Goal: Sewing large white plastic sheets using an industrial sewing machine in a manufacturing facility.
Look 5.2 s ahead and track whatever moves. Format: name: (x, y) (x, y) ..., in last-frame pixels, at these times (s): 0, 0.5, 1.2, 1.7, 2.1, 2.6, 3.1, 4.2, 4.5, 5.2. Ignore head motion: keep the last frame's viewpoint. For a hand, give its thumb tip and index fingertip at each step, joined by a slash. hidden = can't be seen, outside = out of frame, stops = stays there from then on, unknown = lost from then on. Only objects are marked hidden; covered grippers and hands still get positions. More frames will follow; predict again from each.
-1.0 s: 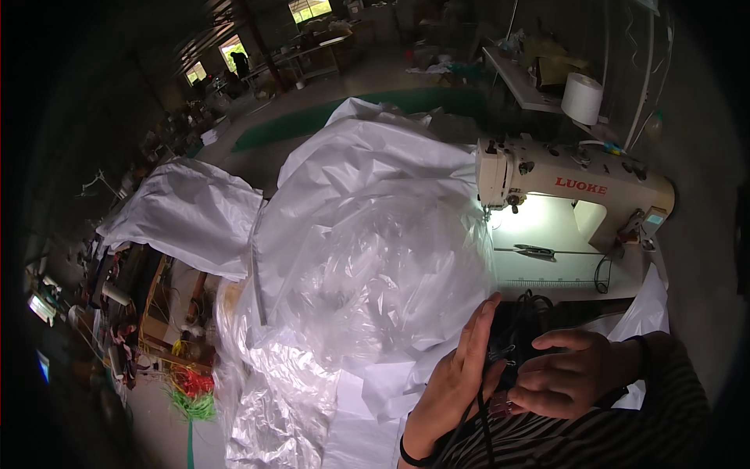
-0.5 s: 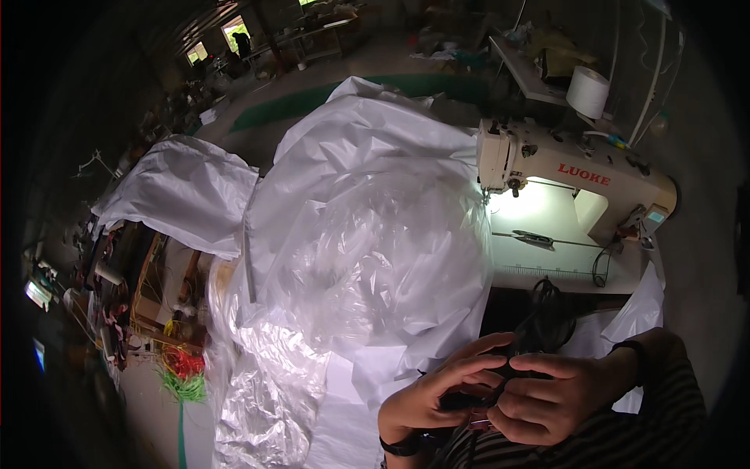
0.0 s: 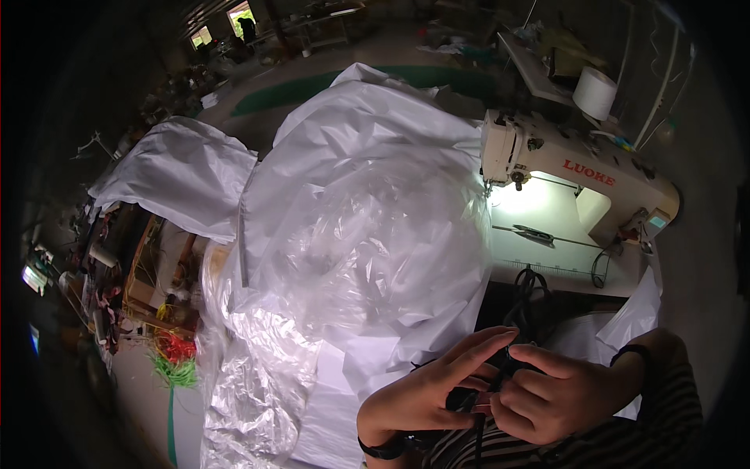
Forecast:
black cable bundle: (516, 328) (486, 330) (414, 331) (431, 332) (439, 330) (440, 329) (433, 326) stops
left hand: (479, 424)/(511, 332) (439, 431)/(443, 353) (372, 399)/(335, 365) (420, 401)/(400, 399) (427, 402)/(413, 395) (434, 404)/(425, 392) (416, 385)/(403, 376) (399, 374)/(390, 372) (396, 370)/(388, 368) (421, 380)/(407, 368)
right hand: (508, 407)/(510, 401) (527, 374)/(525, 335) (486, 406)/(469, 403) (438, 399)/(423, 381) (452, 379)/(442, 371) (465, 360)/(467, 354) (452, 360)/(455, 353) (446, 357)/(442, 354) (446, 357)/(439, 349) (448, 355)/(446, 347)

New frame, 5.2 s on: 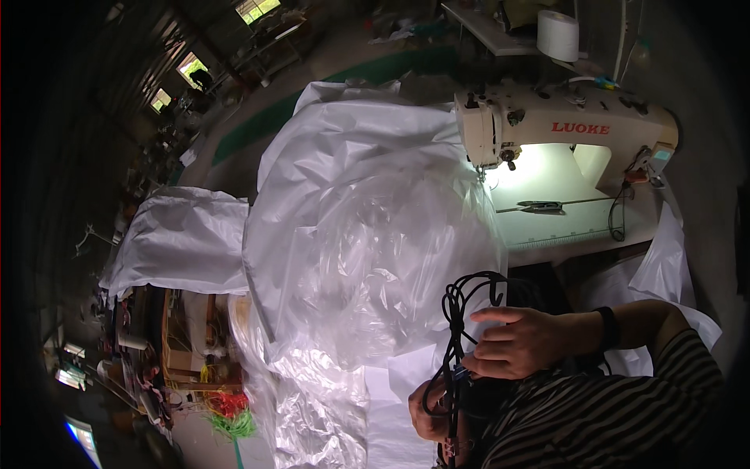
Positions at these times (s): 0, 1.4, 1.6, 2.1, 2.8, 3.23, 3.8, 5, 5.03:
black cable bundle: (455, 337) (456, 335) (457, 333) (421, 328) (368, 368) (349, 415) (361, 426) (371, 412) (372, 410)
left hand: (461, 390)/(445, 383) (458, 383)/(445, 381) (486, 385)/(478, 370) (438, 396)/(397, 371) (345, 448)/(303, 425) outside/(310, 466) outside (413, 446)/(405, 440) (415, 444)/(407, 438)
right hand: (480, 365)/(475, 359) (476, 364)/(463, 343) (482, 357)/(465, 340) (530, 330)/(522, 323) (510, 359)/(502, 352) (456, 372)/(457, 359) (429, 378)/(440, 373) (411, 446)/(373, 435) (411, 447)/(373, 437)

